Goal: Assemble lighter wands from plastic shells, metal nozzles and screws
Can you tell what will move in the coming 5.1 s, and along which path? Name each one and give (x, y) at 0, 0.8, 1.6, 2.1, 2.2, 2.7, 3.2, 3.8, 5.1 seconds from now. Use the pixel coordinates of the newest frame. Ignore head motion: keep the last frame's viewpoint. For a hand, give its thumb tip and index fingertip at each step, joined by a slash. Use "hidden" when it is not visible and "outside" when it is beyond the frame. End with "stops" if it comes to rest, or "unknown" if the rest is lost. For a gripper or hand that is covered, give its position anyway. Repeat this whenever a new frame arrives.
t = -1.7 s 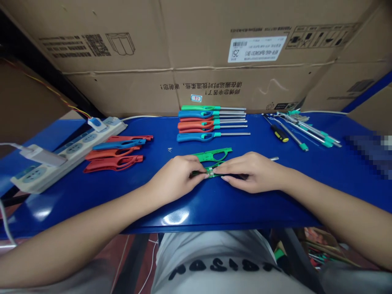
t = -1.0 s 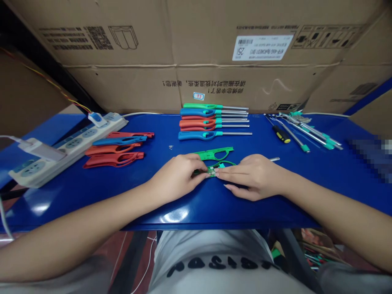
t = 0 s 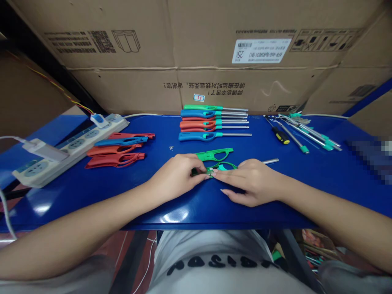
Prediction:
green plastic shell half: (213, 155) (213, 155) (213, 155) (213, 155) (213, 155) (212, 154) (219, 149) (218, 161) (216, 165)
left hand: (207, 175)/(207, 177) (207, 179)/(210, 176) (214, 185)/(225, 176) (212, 179)/(222, 175) (211, 179)/(222, 174) (210, 176)/(223, 174) (213, 174)/(221, 168) (209, 171)/(214, 158) (205, 172)/(210, 165)
right hand: (226, 190)/(213, 178) (229, 175)/(217, 170) (234, 171)/(228, 170) (232, 170)/(229, 172) (232, 170)/(228, 173) (232, 159)/(223, 160) (234, 152)/(234, 151) (231, 164)/(223, 152) (231, 173)/(222, 160)

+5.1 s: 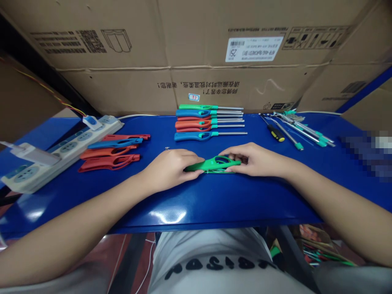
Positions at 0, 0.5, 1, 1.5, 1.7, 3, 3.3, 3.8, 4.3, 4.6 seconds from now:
green lighter body with metal nozzle: (216, 171) (217, 170) (218, 171) (217, 171) (217, 171) (218, 170) (218, 170) (218, 170) (217, 165) (216, 160)
right hand: (227, 172)/(218, 160) (227, 171)/(218, 159) (226, 171)/(219, 158) (227, 170)/(218, 159) (228, 171)/(219, 159) (231, 171)/(240, 166) (231, 172)/(240, 168) (231, 173)/(241, 169) (230, 168)/(235, 164) (229, 163)/(235, 161)

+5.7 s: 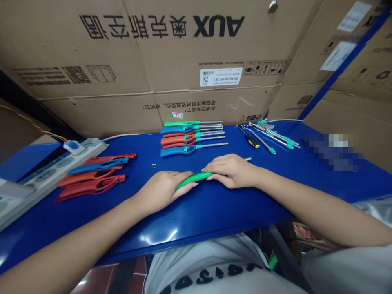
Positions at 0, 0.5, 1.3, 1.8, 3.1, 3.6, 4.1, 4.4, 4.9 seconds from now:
green lighter body with metal nozzle: (198, 177) (203, 174) (198, 167) (197, 175) (201, 172) (202, 176) (209, 180) (206, 183) (210, 182)
green plastic shell half: (194, 177) (199, 174) (193, 168) (190, 175) (197, 173) (196, 177) (204, 180) (201, 183) (205, 182)
black and yellow screwdriver: (251, 140) (251, 140) (251, 140) (251, 140) (251, 140) (251, 137) (193, 152) (177, 161) (195, 146)
small silver screw: (154, 166) (154, 166) (154, 166) (154, 166) (154, 166) (154, 166) (154, 166) (154, 166) (164, 158)
left hand: (196, 185)/(196, 179) (194, 182)/(195, 176) (187, 176)/(186, 175) (193, 179)/(187, 191) (193, 181)/(196, 169) (184, 184)/(187, 176) (192, 190)/(199, 178) (194, 193)/(201, 182) (199, 192)/(203, 176)
right hand: (210, 178)/(202, 175) (210, 177)/(209, 173) (214, 166)/(212, 162) (211, 175)/(210, 173) (214, 173)/(218, 171) (249, 141)/(250, 134) (189, 153)/(186, 151) (174, 162)/(172, 160) (195, 142)/(194, 142)

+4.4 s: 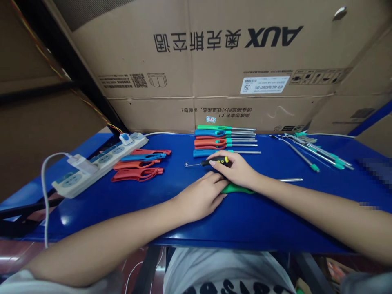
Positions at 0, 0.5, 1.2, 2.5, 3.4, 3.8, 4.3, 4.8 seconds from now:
green lighter body with metal nozzle: (239, 189) (244, 188) (251, 186) stops
green plastic shell half: (234, 188) (239, 187) (244, 186) stops
black and yellow screwdriver: (216, 162) (237, 150) (260, 147) (263, 154) (266, 153) (267, 153) (272, 152) (277, 153)
small silver screw: (186, 165) (199, 157) (213, 159) (221, 172) (221, 175) (222, 175) (223, 177) (228, 186)
left hand: (227, 195)/(233, 187) (233, 196)/(236, 181) (219, 159)/(222, 159) (226, 177)/(227, 168) (227, 179)/(227, 178) (227, 178)/(227, 179) (231, 181)/(230, 181) (235, 191)/(233, 193)
right hand: (211, 162)/(207, 160) (237, 147)/(233, 146) (262, 141)/(256, 144) (260, 146)/(259, 149) (263, 145)/(262, 148) (264, 146)/(262, 149) (266, 146)/(263, 148) (256, 145)/(250, 144)

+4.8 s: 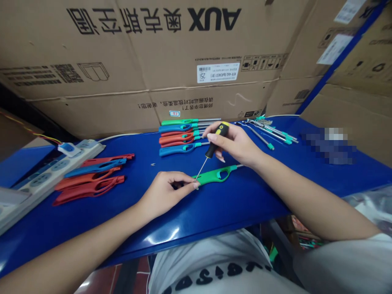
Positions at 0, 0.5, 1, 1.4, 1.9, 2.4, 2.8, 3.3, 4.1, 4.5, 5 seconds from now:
green lighter body with metal nozzle: (217, 175) (213, 177) (211, 178) (210, 181) (208, 182) (212, 182) (213, 182) (215, 180) stops
green plastic shell half: (211, 176) (209, 177) (208, 178) (207, 181) (206, 182) (209, 182) (210, 182) (211, 180) stops
black and yellow screwdriver: (215, 144) (211, 145) (209, 142) (204, 150) (201, 154) (185, 158) (197, 164) (190, 156) (189, 156) (190, 155) (192, 156)
small silver screw: (196, 180) (201, 188) hidden hidden hidden hidden hidden hidden hidden hidden hidden
left hand: (200, 185)/(200, 187) (205, 193)/(206, 192) (198, 190)/(203, 177) (202, 192)/(205, 180) stops
right hand: (207, 137)/(206, 136) (204, 162)/(202, 116) (199, 157)/(207, 120) (196, 164)/(197, 130) (195, 168)/(192, 136) (178, 174)/(168, 149) (186, 174)/(176, 158) (198, 148)/(176, 141) (196, 152)/(172, 143) (198, 148)/(173, 139) (192, 154)/(176, 142)

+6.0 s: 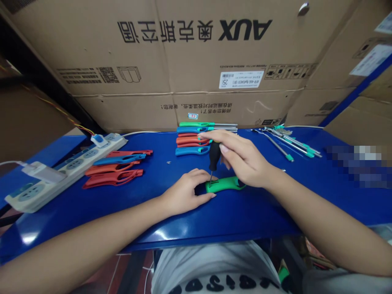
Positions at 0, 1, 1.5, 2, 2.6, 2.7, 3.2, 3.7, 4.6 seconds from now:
green lighter body with metal nozzle: (228, 184) (229, 184) (227, 185) (224, 184) (214, 188) (227, 179) (222, 188) (216, 184) (202, 135)
green plastic shell half: (225, 184) (226, 184) (224, 184) (222, 184) (212, 187) (213, 187) (219, 188) (210, 185) (198, 135)
black and yellow screwdriver: (214, 155) (222, 158) (218, 160) (216, 161) (208, 165) (202, 173) (220, 162) (276, 126) (258, 145)
left hand: (216, 196)/(220, 183) (215, 196)/(219, 182) (215, 195)/(218, 183) (215, 194)/(218, 182) (213, 191)/(217, 183) (212, 190)/(218, 181) (213, 196)/(217, 188) (199, 189)/(209, 182) (189, 137)/(195, 132)
right hand: (218, 151)/(201, 139) (210, 162)/(207, 148) (209, 166)/(203, 150) (218, 154)/(199, 150) (206, 170)/(192, 165) (197, 177)/(187, 170) (204, 171)/(207, 162) (273, 122)/(268, 120) (259, 152)/(253, 144)

